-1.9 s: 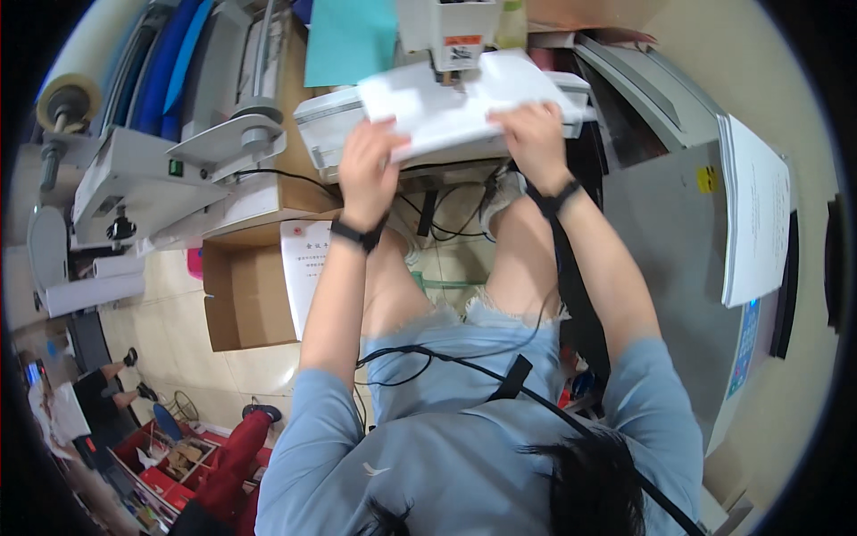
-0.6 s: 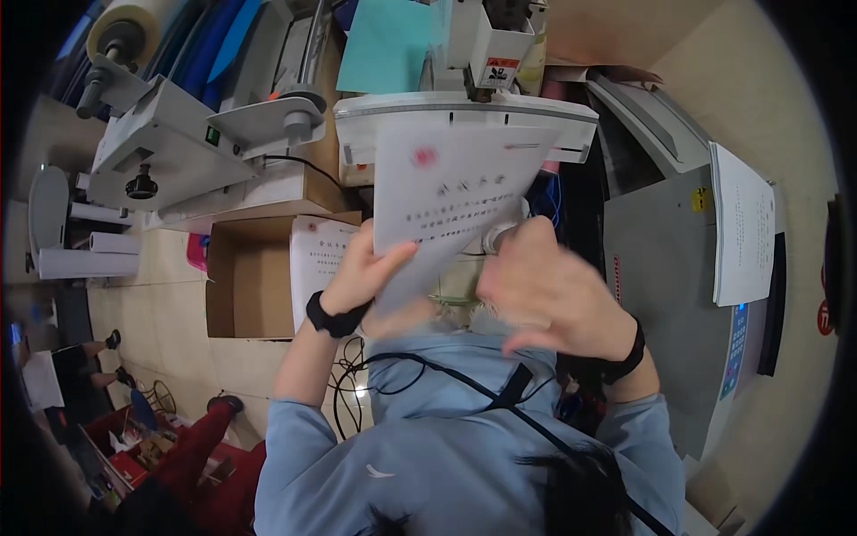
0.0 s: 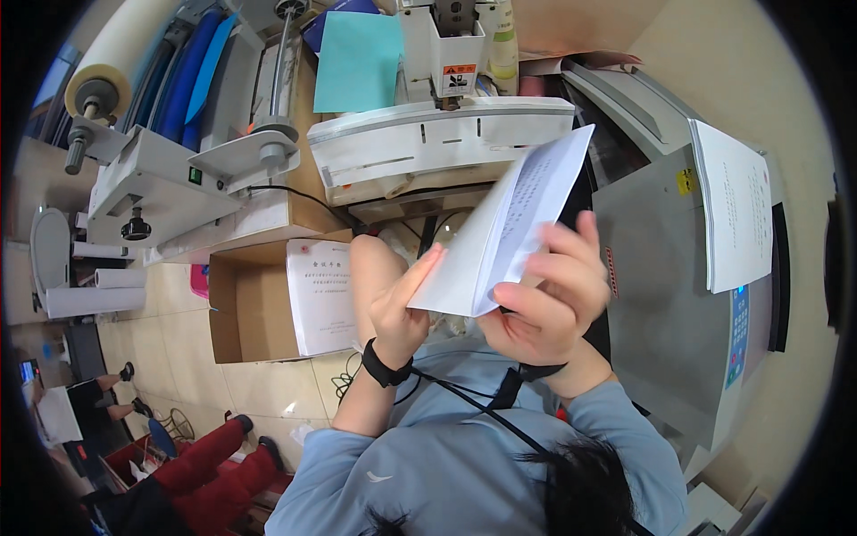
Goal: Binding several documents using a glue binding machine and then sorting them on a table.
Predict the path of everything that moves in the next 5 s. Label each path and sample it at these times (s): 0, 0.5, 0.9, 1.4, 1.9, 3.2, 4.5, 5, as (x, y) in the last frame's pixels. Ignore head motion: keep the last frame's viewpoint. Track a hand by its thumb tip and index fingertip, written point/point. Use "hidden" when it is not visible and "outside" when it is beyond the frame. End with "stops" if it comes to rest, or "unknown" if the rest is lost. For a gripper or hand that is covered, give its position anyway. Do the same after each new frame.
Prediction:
white printed booklet: (506, 228) (575, 166) (542, 158) (434, 157) (413, 155) (422, 152) (474, 148) (404, 258)
left hand: (430, 282)/(432, 251) (433, 225)/(403, 160) (458, 142)/(458, 138) (421, 132)/(406, 108) (418, 137)/(407, 110) (353, 140)/(335, 134) (428, 125)/(422, 112) (309, 324)/(301, 317)
right hand: (465, 295)/(487, 275) (668, 291)/(662, 271) (617, 177)/(613, 177) (511, 110)/(508, 115) (477, 126)/(486, 108) (482, 136)/(485, 100) (501, 136)/(499, 100) (601, 225)/(613, 206)

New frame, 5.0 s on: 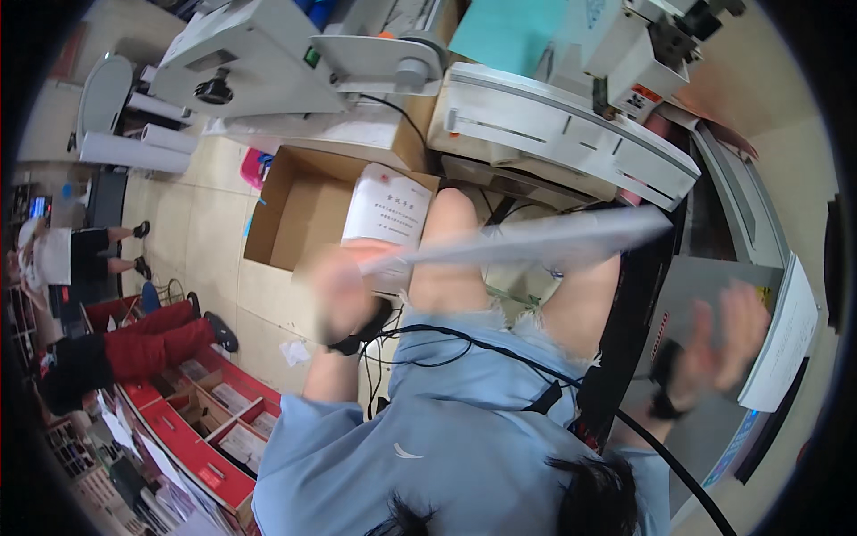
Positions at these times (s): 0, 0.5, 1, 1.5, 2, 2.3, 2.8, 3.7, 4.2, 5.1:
white printed booklet: (516, 244) (379, 239) (374, 236) (382, 229) stops
white printed booklet: (781, 332) (781, 332) (789, 327) (604, 251) (613, 230) (628, 247) (644, 239) (671, 200) (593, 141) (535, 131)
left hand: (384, 273)/(379, 264) (345, 265)/(330, 250) (333, 269)/(324, 256) (422, 195)/(488, 209) (514, 255)/(533, 236) (521, 264)/(558, 239) (537, 265)/(568, 240) (595, 165)/(591, 150) (521, 114)/(524, 104) (548, 124)/(557, 99)
right hand: (700, 298)/(721, 289) (761, 357)/(775, 347) (757, 358)/(767, 352) (602, 398)/(603, 383) (560, 284)/(591, 262) (582, 286)/(600, 294) (597, 283)/(617, 277) (712, 279)/(708, 273) (673, 186)/(664, 181) (600, 138)/(611, 128)

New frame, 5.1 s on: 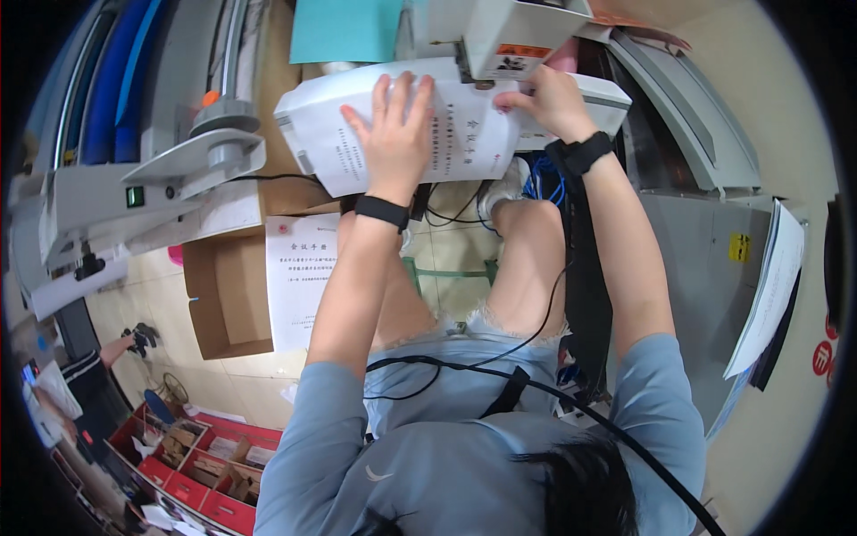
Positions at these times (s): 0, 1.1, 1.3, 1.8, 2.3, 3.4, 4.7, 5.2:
white printed booklet: (415, 127) (442, 127) (504, 126) (504, 125) (498, 124) (307, 284) stops
white printed booklet: (766, 288) (766, 288) (766, 288) (766, 288) (766, 288) (774, 373) (575, 341) (569, 355)
left hand: (429, 112)/(430, 80) (365, 106)/(347, 89) (424, 111)/(413, 85) (438, 93)/(430, 81) (442, 92)/(436, 73) (302, 328)/(277, 317) (451, 339)/(475, 325) (468, 348)/(477, 334)
right hand: (501, 104)/(515, 86) (515, 108)/(522, 70) (525, 110)/(536, 73) (525, 117)/(530, 67) (523, 112)/(528, 65) (759, 394)/(771, 380) (543, 419)/(546, 452) (524, 443)/(534, 483)

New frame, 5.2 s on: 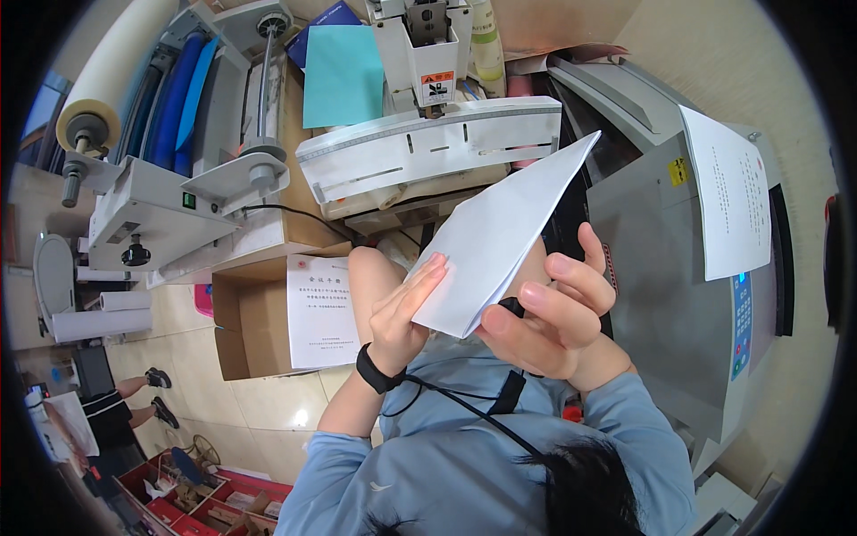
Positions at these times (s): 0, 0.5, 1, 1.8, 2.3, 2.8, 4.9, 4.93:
white printed booklet: (498, 241) (489, 227) (542, 161) (407, 160) (401, 164) (401, 169) (349, 270) (328, 287)
left hand: (441, 294)/(438, 264) (448, 265)/(468, 234) (455, 159)/(448, 145) (405, 145)/(391, 120) (398, 145)/(389, 122) (395, 145)/(389, 122) (242, 311)/(236, 302) (230, 328)/(228, 322)
right hand: (475, 316)/(474, 318) (520, 283)/(530, 254) (616, 189)/(612, 192) (484, 112)/(483, 119) (461, 133)/(479, 126) (457, 133)/(457, 110) (579, 238)/(593, 209) (623, 239)/(650, 210)

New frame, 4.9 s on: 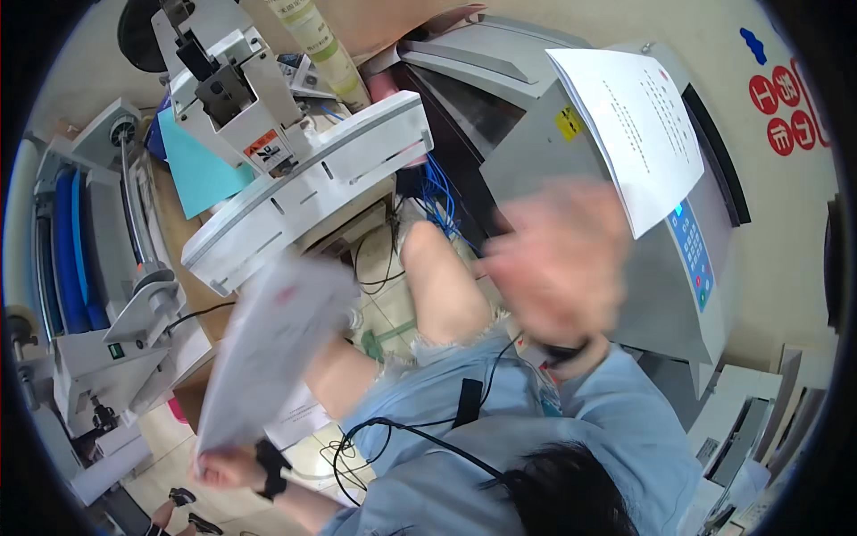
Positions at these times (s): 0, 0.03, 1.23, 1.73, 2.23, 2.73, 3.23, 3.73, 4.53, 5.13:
white printed booklet: (274, 351) (265, 371) (255, 381) stops
white printed booklet: (635, 131) (635, 131) (374, 259) (420, 260) (391, 289) (452, 143) (350, 177) (307, 213) (300, 227) (292, 221)
left hand: (201, 430)/(193, 422) (201, 445)/(198, 438) (327, 374)/(311, 359) (348, 360)/(338, 353) (335, 345)/(324, 330) (340, 194)/(327, 180) (262, 206)/(249, 203) (285, 198)/(266, 179) unknown
right hand: (471, 266)/(473, 235) (526, 248)/(547, 210) (328, 376)/(292, 351) (372, 391)/(370, 397) (417, 360)/(418, 333) (538, 170)/(538, 166) (418, 121)/(409, 126) (344, 141)/(351, 142) (331, 173)/(327, 143) (331, 170)/(321, 138)

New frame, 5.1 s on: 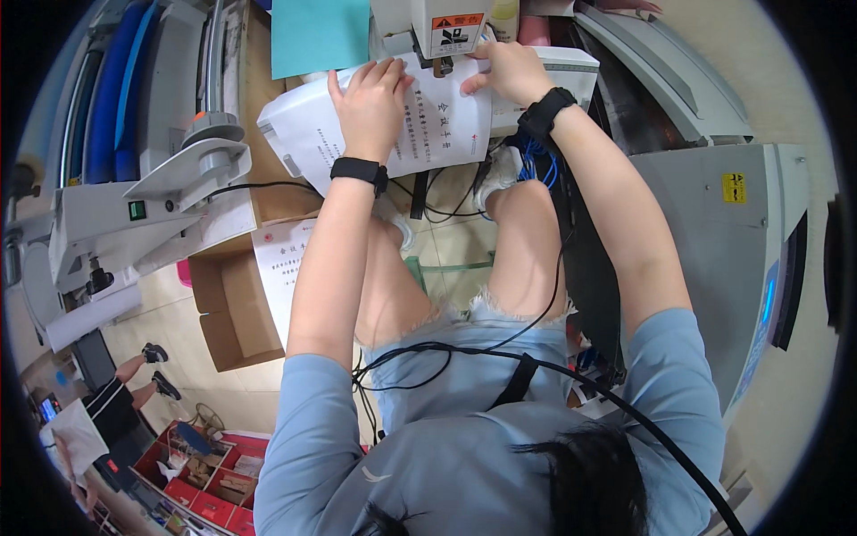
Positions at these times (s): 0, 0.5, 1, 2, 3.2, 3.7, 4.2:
white printed booklet: (388, 123) (412, 121) (476, 103) (486, 112) (312, 268) (318, 280) (319, 281)
left hand: (400, 80)/(393, 64) (330, 109)/(304, 96) (390, 92)/(387, 68) (395, 174)/(407, 160) (300, 295)/(292, 279) (300, 297)/(307, 295) (302, 304)/(292, 302)
right hand: (467, 89)/(465, 51) (480, 87)/(476, 53) (507, 90)/(494, 43) (537, 137)/(525, 126) (672, 371)/(664, 357) (602, 356)/(594, 350) (602, 303)/(596, 294)

